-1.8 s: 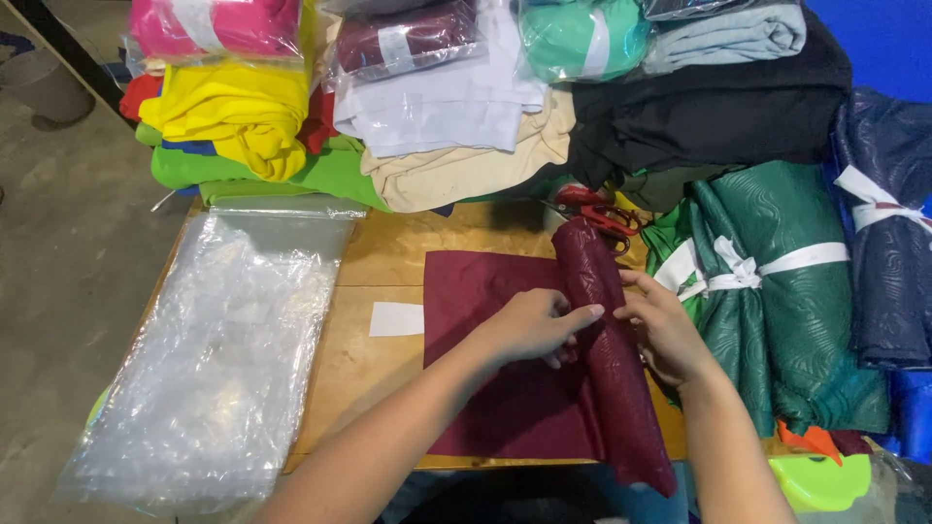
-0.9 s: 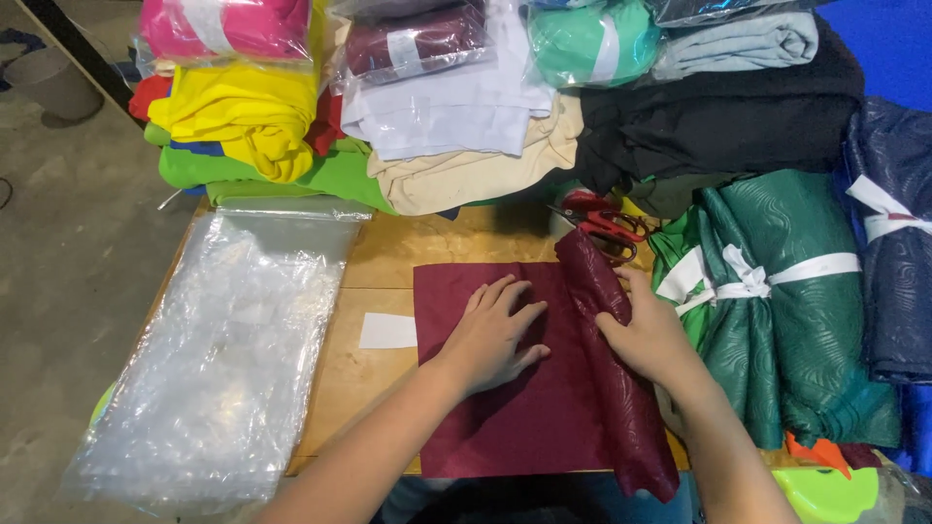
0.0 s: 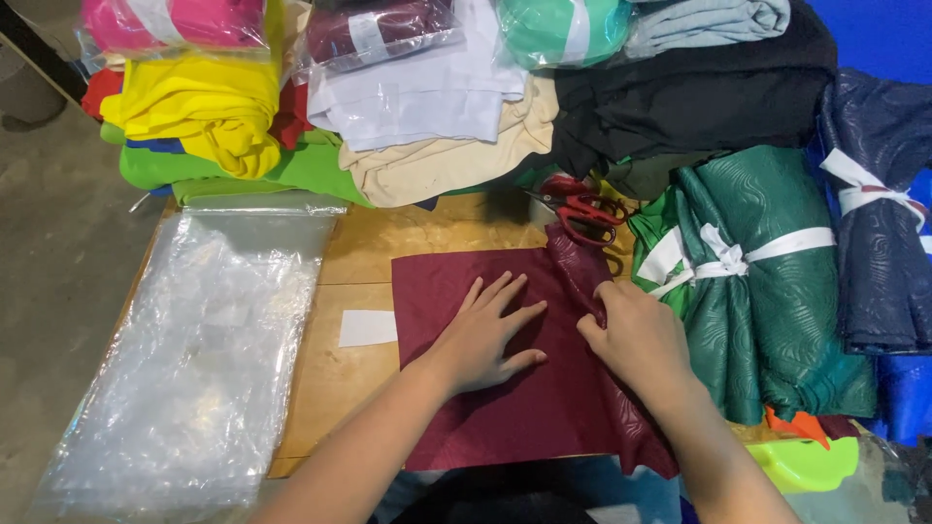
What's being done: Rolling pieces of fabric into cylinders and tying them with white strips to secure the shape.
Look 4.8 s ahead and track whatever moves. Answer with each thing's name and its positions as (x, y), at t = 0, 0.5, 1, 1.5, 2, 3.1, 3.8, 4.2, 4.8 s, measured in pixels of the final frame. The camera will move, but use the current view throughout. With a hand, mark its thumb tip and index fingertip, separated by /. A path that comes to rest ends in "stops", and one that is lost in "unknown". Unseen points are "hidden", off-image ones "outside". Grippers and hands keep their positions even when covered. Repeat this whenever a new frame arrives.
maroon embossed fabric: (565, 357) (564, 352) (569, 353) (564, 353) (556, 353) (524, 354) (518, 358) (485, 348) (484, 345)
left hand: (545, 356)/(546, 305) (546, 357)/(550, 312) (546, 364)/(550, 311) (547, 365)/(549, 308) (547, 370)/(548, 304) (586, 266)/(569, 264) (579, 294)/(547, 257) (515, 264)/(496, 248) (490, 380)/(479, 358)
right hand: (587, 315)/(599, 304) (601, 320)/(612, 296) (614, 309)/(622, 282) (606, 313)/(615, 283) (581, 344)/(614, 286) (535, 416)/(547, 369) (550, 393)/(572, 341) (471, 406)/(490, 357) (505, 350)/(523, 345)

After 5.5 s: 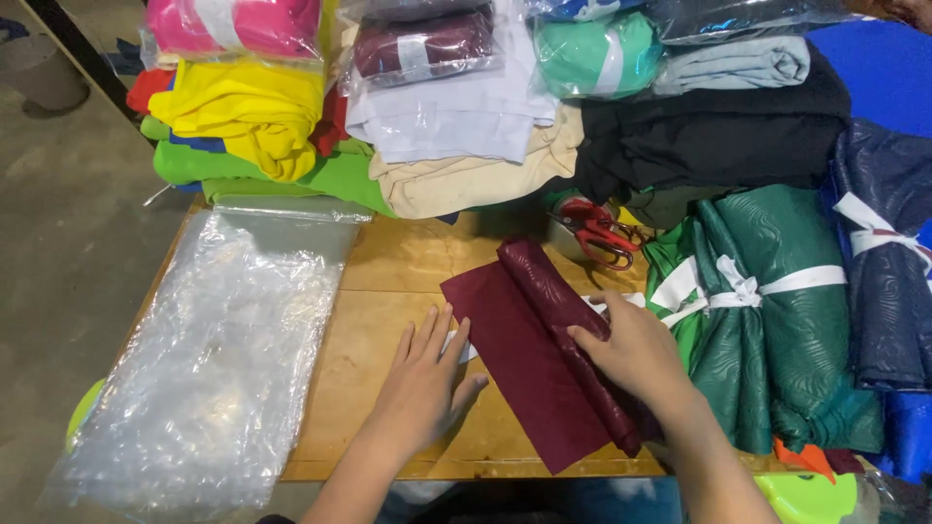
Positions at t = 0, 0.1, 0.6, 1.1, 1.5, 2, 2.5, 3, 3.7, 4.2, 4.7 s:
maroon embossed fabric: (550, 349) (548, 353) (543, 345) (541, 350) (531, 357) (529, 371) (546, 330) (563, 329) (623, 295) (601, 317) (585, 354)
white fabric strip: (466, 349) (466, 349) (466, 349) (466, 349) (466, 349) (466, 349) (466, 349) (466, 349) (466, 349) (514, 345) (522, 347)
left hand: (486, 376)/(467, 320) (485, 378)/(463, 323) (482, 380)/(491, 344) (499, 294)/(556, 270) (465, 297)/(491, 292) (478, 306)/(498, 275) (493, 298)/(511, 264) (504, 298)/(512, 280) (524, 302)/(525, 282) (537, 315)/(527, 315) (532, 325)/(521, 323)
right hand: (572, 330)/(591, 302) (563, 349)/(590, 320) (566, 349)/(582, 330) (579, 384)/(580, 321) (554, 406)/(573, 366) (535, 394)/(550, 367) (575, 376)/(565, 338) (595, 376)/(567, 338) (625, 291)/(619, 259) (595, 304)/(582, 265) (569, 338)/(558, 284)

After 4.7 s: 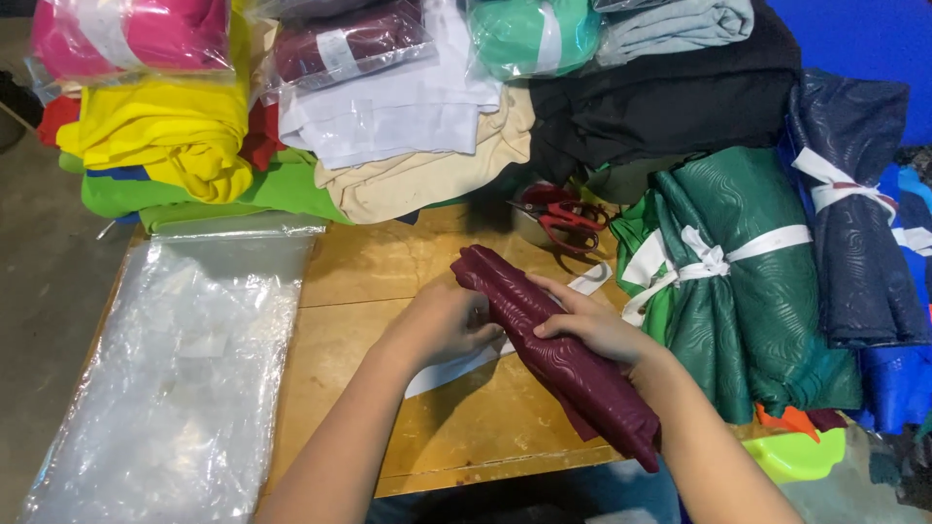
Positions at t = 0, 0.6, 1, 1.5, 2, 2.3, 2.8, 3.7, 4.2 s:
maroon embossed fabric: (558, 351) (555, 358) (541, 365) (526, 373) (539, 369) stops
white fabric strip: (495, 349) (487, 349) (462, 350) (436, 363) (456, 361) (474, 360) (525, 296) (534, 291) (543, 285)
left hand: (501, 327)/(490, 325) (465, 367)/(477, 354) (455, 397)/(459, 349) (435, 395)/(444, 351) (419, 381)/(413, 380) (426, 367)/(418, 376) (529, 295)/(522, 275) (528, 284)/(497, 264) (512, 294)/(511, 291)
right hand: (540, 336)/(525, 279) (533, 337)/(518, 274) (519, 338)/(513, 277) (498, 337)/(493, 283) (568, 301)/(559, 266) (579, 290)/(580, 292) (526, 278)/(530, 282) (525, 288)/(536, 303) (540, 283)/(537, 287)

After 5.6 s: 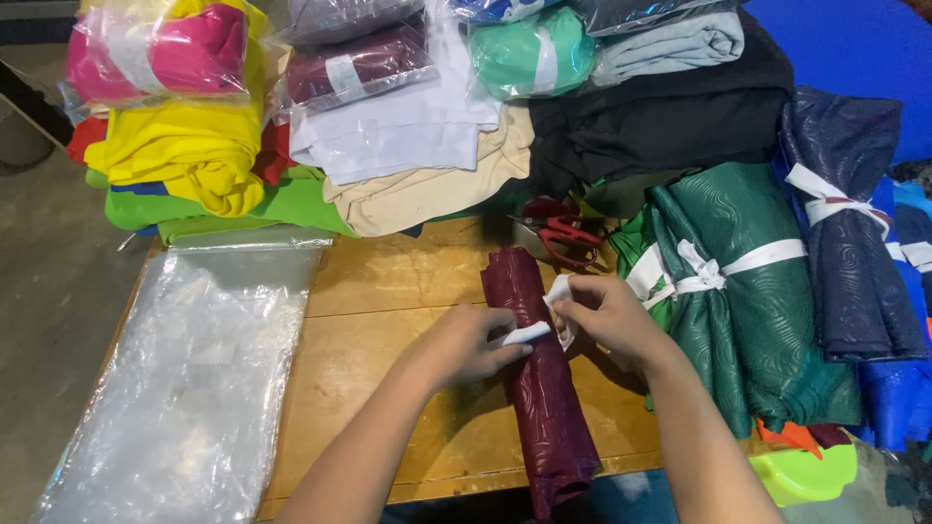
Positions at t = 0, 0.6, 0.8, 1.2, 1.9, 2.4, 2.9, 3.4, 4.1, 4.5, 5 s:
white fabric strip: (542, 323) (531, 303) (537, 301) (552, 279) (548, 286) (545, 294) (546, 297) (542, 316) (540, 301) stops
left hand: (522, 351)/(511, 350) (533, 315)/(544, 307) (537, 312)/(551, 303) (552, 291)/(560, 285) (529, 288)/(537, 284) (539, 319)/(549, 317) (541, 310)/(535, 292) (528, 305)/(533, 298) (532, 317)/(526, 307) (530, 307)/(532, 291) (539, 309)/(542, 286)
right hand: (553, 305)/(544, 308) (517, 305)/(510, 314) (523, 321)/(517, 326) (527, 311)/(525, 317) (552, 276)/(541, 275) (543, 294)/(537, 293) (545, 289)/(544, 297) (544, 318)/(528, 300) (544, 294)/(535, 301) (543, 304)/(538, 303) (549, 301)/(541, 293)

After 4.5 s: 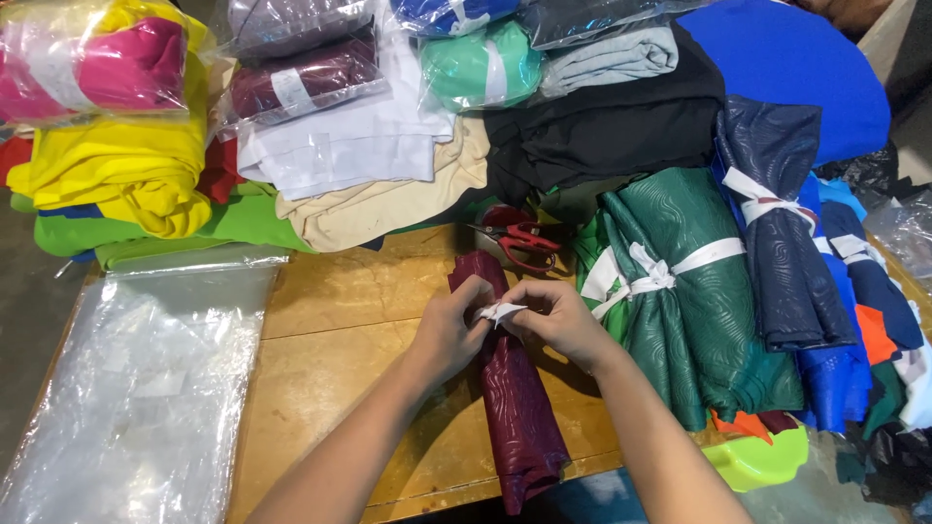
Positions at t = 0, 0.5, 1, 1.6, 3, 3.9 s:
maroon embossed fabric: (508, 376) (508, 376) (508, 376) (503, 329) (515, 341) (510, 331)
white fabric strip: (498, 313) (497, 308) (489, 315) (480, 293) (500, 300) (498, 311)
left hand: (490, 318)/(492, 301) (499, 319)/(500, 295) (473, 284)/(469, 275) (417, 270)/(417, 275) (489, 310)/(478, 305) (502, 318)/(480, 340)
right hand: (502, 314)/(497, 313) (508, 310)/(500, 303) (503, 323)/(497, 326) (534, 289)/(549, 314) (510, 296)/(505, 289) (518, 293)/(511, 293)

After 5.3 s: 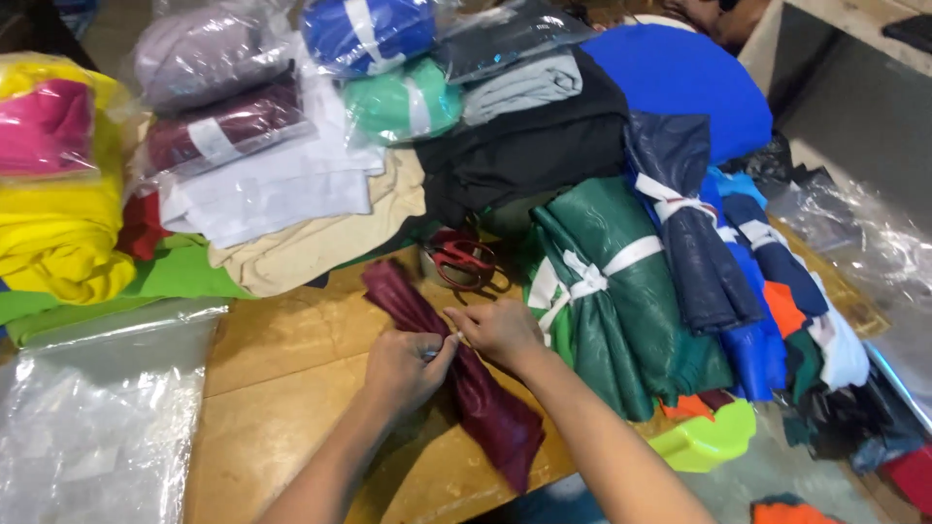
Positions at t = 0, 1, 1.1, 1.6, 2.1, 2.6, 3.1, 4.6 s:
white fabric strip: (454, 339) (434, 329) (443, 324) (449, 328) (450, 305) (451, 318) (458, 309) (446, 344)
left hand: (456, 339)/(425, 372) (424, 309)/(400, 286) (436, 323)/(428, 301) (439, 326)/(442, 318) (433, 331)/(426, 321) (429, 332)/(434, 324) (436, 322)/(439, 322) (442, 358)/(431, 367)
right hand: (450, 308)/(479, 329) (464, 306)/(463, 311) (464, 303)/(458, 308) (474, 317)/(460, 302) (457, 314)/(448, 303) (455, 315)/(451, 305) (466, 299)/(467, 281) (443, 349)/(454, 348)

